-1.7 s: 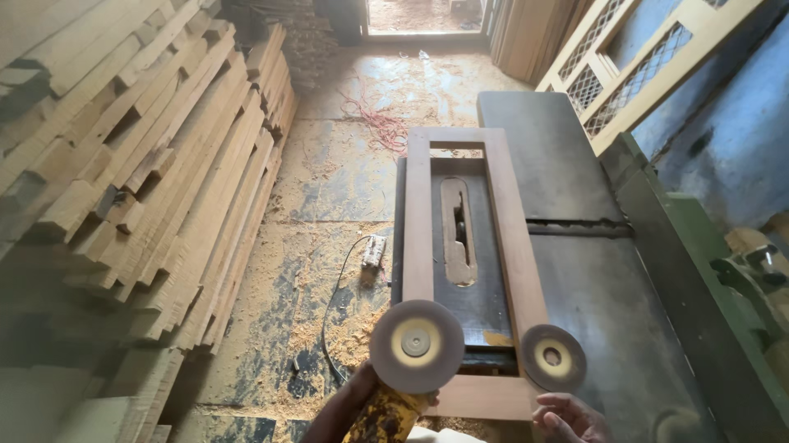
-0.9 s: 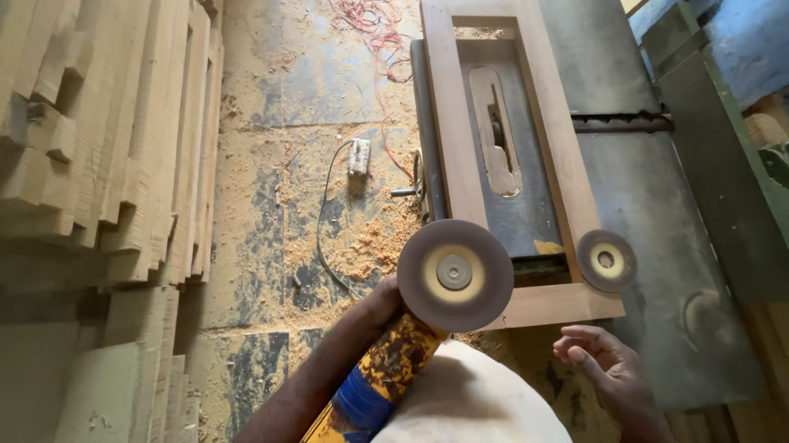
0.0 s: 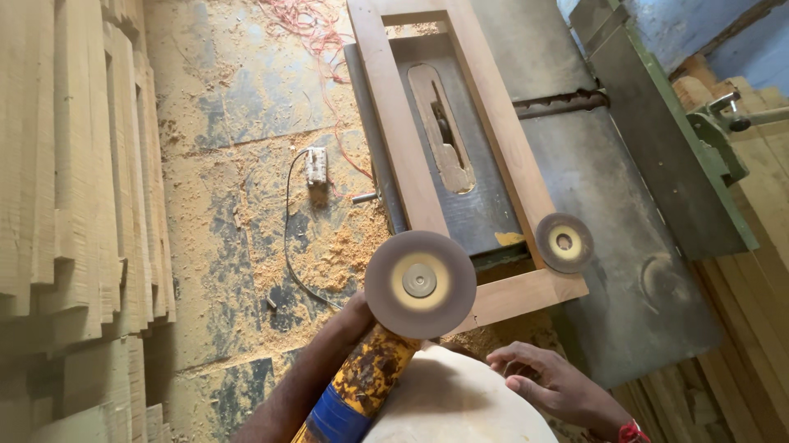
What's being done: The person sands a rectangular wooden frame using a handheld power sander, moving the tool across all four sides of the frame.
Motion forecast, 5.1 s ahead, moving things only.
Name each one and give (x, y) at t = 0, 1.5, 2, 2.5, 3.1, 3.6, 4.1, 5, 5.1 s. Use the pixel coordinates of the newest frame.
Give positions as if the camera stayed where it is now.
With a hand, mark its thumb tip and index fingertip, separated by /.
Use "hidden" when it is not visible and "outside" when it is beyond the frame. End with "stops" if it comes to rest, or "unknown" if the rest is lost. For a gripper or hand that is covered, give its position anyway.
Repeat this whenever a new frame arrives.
yellow angle grinder: (374, 367) (390, 365) (401, 350) (401, 362) (408, 363) (414, 368) hidden hidden hidden
brown sanding disc with yellow center: (420, 284) (401, 295) (422, 293) (425, 303) (437, 305) (442, 323) (464, 317) (490, 307) (489, 301)
round metal lock nut: (419, 281) (400, 293) (421, 290) (425, 299) (438, 302) hidden hidden hidden hidden
left hand: (395, 287)/(418, 293) (378, 315)/(392, 313) (394, 298)/(412, 306) (404, 311)/(419, 319) (411, 308)/(425, 319) (410, 309)/(423, 320) (449, 293)/(462, 304) (455, 285)/(466, 294) (450, 284)/(462, 293)
right hand: (505, 381)/(492, 358) (576, 253)/(573, 248) (601, 267)/(598, 264) (651, 249)/(642, 235) (704, 241)/(696, 209) (466, 325)/(491, 296) (454, 350)/(441, 292) (525, 363)/(485, 308) (507, 347)/(476, 283)

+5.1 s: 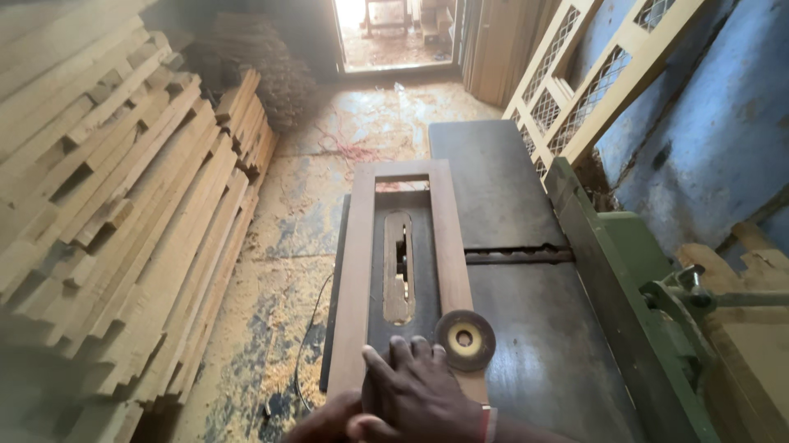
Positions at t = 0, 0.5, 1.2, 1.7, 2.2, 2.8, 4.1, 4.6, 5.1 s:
left hand: (374, 380)/(394, 393) (377, 375)/(395, 389) (370, 379)/(389, 393) (368, 382)/(386, 395) (376, 377)/(394, 391) (399, 368)/(417, 382) (407, 365)/(425, 378) (407, 368)/(424, 381) (404, 375)/(421, 388)
right hand: (363, 435)/(359, 368) (342, 421)/(347, 407) (371, 401)/(379, 369) (385, 410)/(381, 385) (386, 422)/(369, 399) (385, 432)/(367, 409) (373, 422)/(362, 401) (377, 416)/(367, 396) (380, 419)/(367, 391)

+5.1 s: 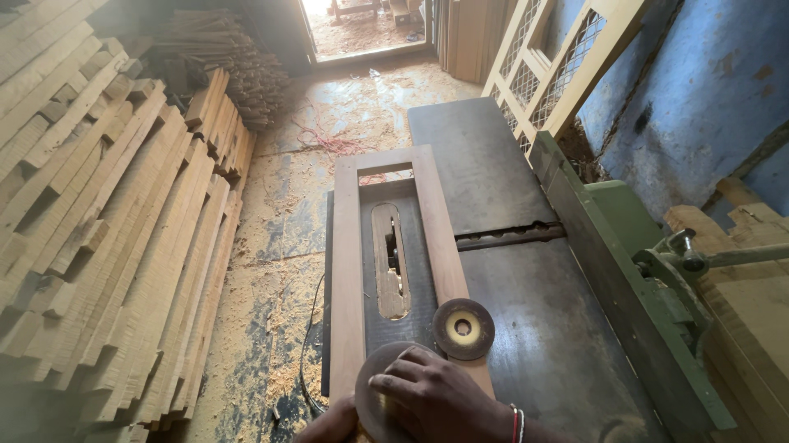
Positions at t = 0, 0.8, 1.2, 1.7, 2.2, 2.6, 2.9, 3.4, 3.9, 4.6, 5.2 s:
yellow angle grinder: hidden outside outside outside outside outside outside outside (184, 416) (224, 347) (217, 288)
brown sanding disc with yellow center: (402, 393) (404, 402) (396, 395) (341, 376) (513, 308) (548, 305) stops
brown sanding disc with yellow center: (464, 329) (464, 329) (464, 329) (464, 329) (464, 329) (463, 304) (397, 290) (220, 362) (254, 330) (283, 289) (284, 248)
round metal lock nut: hidden (440, 356) hidden hidden hidden hidden hidden hidden hidden (232, 255) (224, 196)
left hand: (411, 364)/(429, 376) (389, 385)/(407, 396) (370, 394)/(390, 406) (338, 383)/(359, 392) (263, 422)/(288, 424) outside/(288, 439) (248, 400)/(273, 405) (223, 363)/(249, 383) (223, 330)/(246, 341) (258, 279)/(278, 288) (266, 237)/(281, 252)
right hand: (387, 411)/(372, 384) (439, 351)/(427, 342) outside/(404, 338) outside/(328, 342) (489, 327)/(533, 302) (476, 310)/(505, 294) (423, 298)/(430, 275) (247, 344)/(259, 314) (287, 301)/(293, 274) (244, 272)/(215, 247) (227, 210)/(223, 185)

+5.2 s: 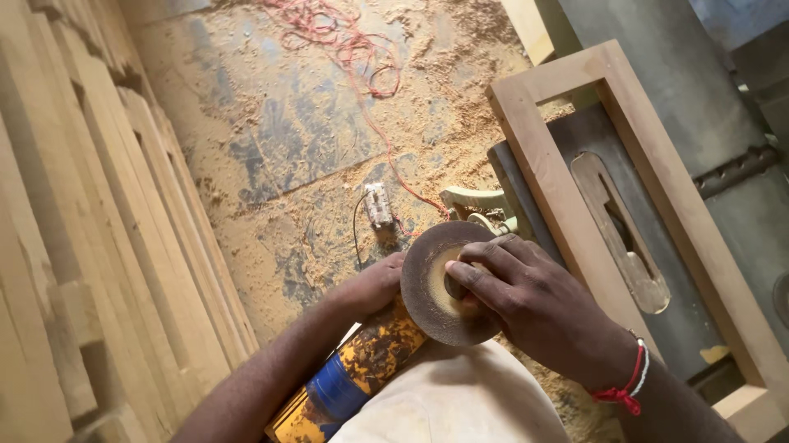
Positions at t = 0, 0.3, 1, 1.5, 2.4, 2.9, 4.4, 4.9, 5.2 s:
yellow angle grinder: (376, 349) (392, 334) (408, 313) (407, 309) (402, 304) (363, 331) (361, 333) (362, 328) (365, 323)
brown sanding disc with yellow center: (456, 283) (471, 272) (481, 270) (478, 266) (470, 258) (446, 255) (441, 264) (441, 256) (446, 255)
round metal lock nut: (457, 283) (473, 268) (481, 266) hidden hidden (449, 265) hidden (447, 269) (446, 268)
left hand: (424, 268)/(437, 278) (440, 256)/(457, 266) (452, 250)/(468, 269) (448, 252)/(463, 269) (439, 248)/(451, 264) (415, 249)/(427, 267) (415, 255)/(426, 277) (417, 251)/(428, 272) (420, 251)/(431, 270)
right hand: (472, 310)/(453, 264) (473, 288)/(477, 248) (492, 288)/(479, 242) (485, 282)/(473, 250) (478, 259)/(488, 245) (474, 219)/(482, 186) (439, 251)/(438, 210) (453, 233)/(469, 198) (433, 244)/(432, 201)

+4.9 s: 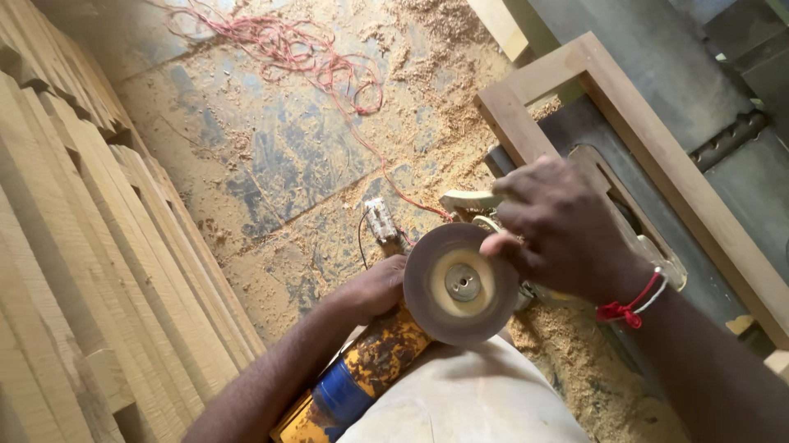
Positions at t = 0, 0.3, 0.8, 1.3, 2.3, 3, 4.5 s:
yellow angle grinder: (383, 351) (386, 345) (382, 345) (371, 335) (436, 303) (462, 315) (571, 306)
brown sanding disc with yellow center: (461, 283) (464, 284) (459, 278) (426, 255) (482, 265) (519, 295) (663, 275)
round metal lock nut: (462, 282) (461, 280) (460, 278) (426, 253) (484, 263) (520, 296) (662, 272)
left hand: (430, 267)/(444, 285) (433, 267)/(446, 283) (432, 261)/(442, 278) (404, 243)/(419, 256) (465, 250)/(478, 265) (489, 274)/(479, 295) (539, 345)/(540, 311)
right hand: (471, 261)/(482, 216) (454, 277)/(445, 225) (472, 242)/(493, 210) (490, 265)/(486, 274) (487, 238)/(470, 219) (509, 272)/(520, 271) (660, 313)/(629, 290)

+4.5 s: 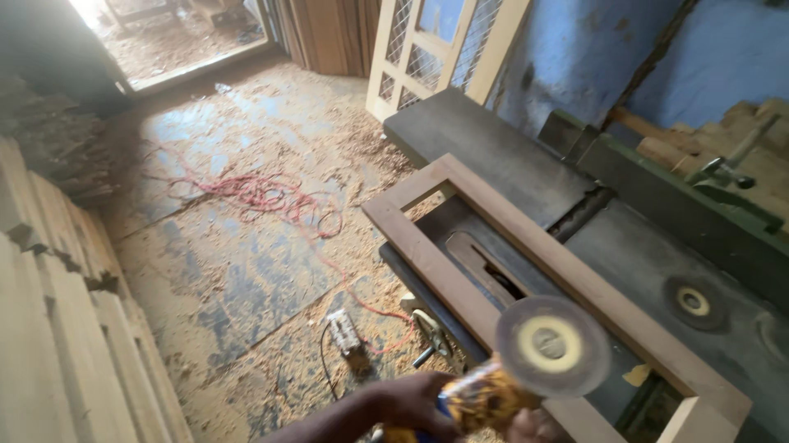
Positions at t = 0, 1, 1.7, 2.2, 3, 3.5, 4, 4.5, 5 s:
yellow angle grinder: (487, 394) (618, 331) (404, 296) (387, 275) (402, 273) (383, 287) (443, 254) (497, 308) (555, 395)
brown sanding disc with yellow center: (551, 346) (655, 238) (384, 252) (372, 236) (385, 236) (371, 248) (437, 216) (493, 264) (552, 340)
left hand: (453, 442)/(462, 406) (541, 399)/(515, 359) (413, 298)/(414, 298) (392, 263)/(393, 266) (406, 252)/(408, 261) (387, 273)/(393, 284) (454, 239)/(457, 248) (511, 299)/(510, 309) (578, 391)/(572, 401)
right hand: (565, 383)/(538, 365) (570, 353)/(589, 324) (393, 331)/(418, 291) (384, 300)/(402, 274) (408, 300)/(413, 289) (381, 310)/(398, 296) (442, 259)/(454, 260) (491, 316)/(512, 314) (550, 412)/(569, 412)

